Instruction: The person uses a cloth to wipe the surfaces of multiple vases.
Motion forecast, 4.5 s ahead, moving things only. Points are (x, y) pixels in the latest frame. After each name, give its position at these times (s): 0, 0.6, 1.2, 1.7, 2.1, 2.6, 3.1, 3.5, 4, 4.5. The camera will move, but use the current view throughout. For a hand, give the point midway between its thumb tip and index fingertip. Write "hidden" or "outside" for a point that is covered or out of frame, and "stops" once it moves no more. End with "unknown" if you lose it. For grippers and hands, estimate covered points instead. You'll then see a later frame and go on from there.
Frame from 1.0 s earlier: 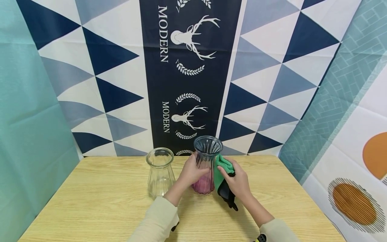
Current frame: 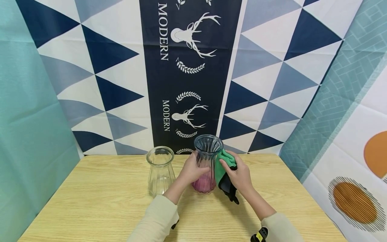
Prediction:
green and black cloth: (226, 175) (226, 185) (226, 173) (225, 179) (226, 185) (226, 176) (226, 182) (227, 184) (225, 178) (228, 186)
right hand: (230, 157) (226, 168) (231, 156) (227, 163) (227, 168) (229, 159) (226, 167) (228, 168) (228, 163) (228, 171)

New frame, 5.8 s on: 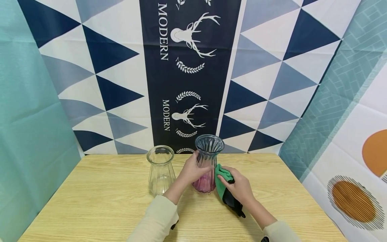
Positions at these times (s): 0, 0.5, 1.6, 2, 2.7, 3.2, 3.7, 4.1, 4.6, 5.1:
green and black cloth: (226, 188) (228, 176) (228, 179) (227, 177) (227, 186) (229, 174) (227, 182) (228, 190) (229, 186) (228, 176)
right hand: (227, 173) (231, 161) (231, 164) (230, 161) (228, 171) (233, 158) (228, 168) (228, 175) (229, 170) (231, 159)

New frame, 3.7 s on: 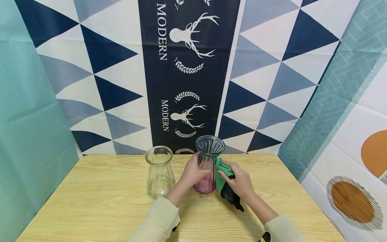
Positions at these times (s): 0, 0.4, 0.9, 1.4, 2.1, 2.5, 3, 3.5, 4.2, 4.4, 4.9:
green and black cloth: (226, 182) (227, 191) (228, 186) (227, 176) (227, 186) (230, 179) (228, 177) (227, 183) (228, 178) (227, 177) (226, 181)
right hand: (227, 168) (227, 176) (228, 171) (230, 160) (228, 171) (232, 164) (230, 162) (227, 169) (230, 162) (229, 161) (227, 168)

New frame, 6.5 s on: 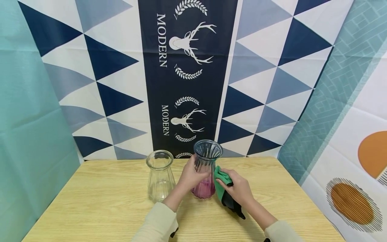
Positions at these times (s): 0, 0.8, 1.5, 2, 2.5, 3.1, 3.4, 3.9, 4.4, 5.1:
green and black cloth: (226, 190) (226, 179) (226, 191) (227, 184) (226, 182) (227, 187) (229, 177) (226, 179) (226, 185) (227, 188)
right hand: (226, 176) (227, 164) (226, 176) (228, 169) (227, 167) (228, 172) (232, 163) (227, 164) (226, 171) (227, 176)

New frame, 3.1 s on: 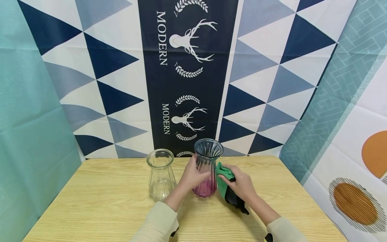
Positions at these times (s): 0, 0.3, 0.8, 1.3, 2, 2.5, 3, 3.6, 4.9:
green and black cloth: (228, 186) (230, 177) (227, 179) (227, 185) (228, 188) (227, 189) (227, 192) (226, 184) (227, 194)
right hand: (228, 172) (232, 162) (228, 163) (227, 171) (228, 175) (226, 176) (226, 179) (226, 171) (227, 180)

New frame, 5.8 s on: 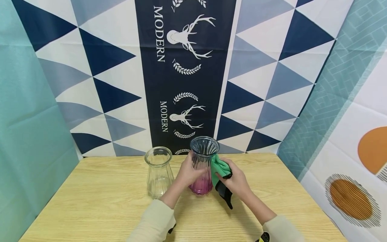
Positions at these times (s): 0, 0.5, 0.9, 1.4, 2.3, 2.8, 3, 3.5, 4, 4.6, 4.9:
green and black cloth: (221, 179) (222, 186) (225, 186) (223, 176) (225, 187) (223, 183) (223, 181) (221, 180) (223, 185) (221, 179) (222, 186)
right hand: (225, 168) (226, 175) (229, 177) (228, 166) (230, 181) (225, 170) (226, 167) (224, 168) (227, 178) (224, 169) (224, 176)

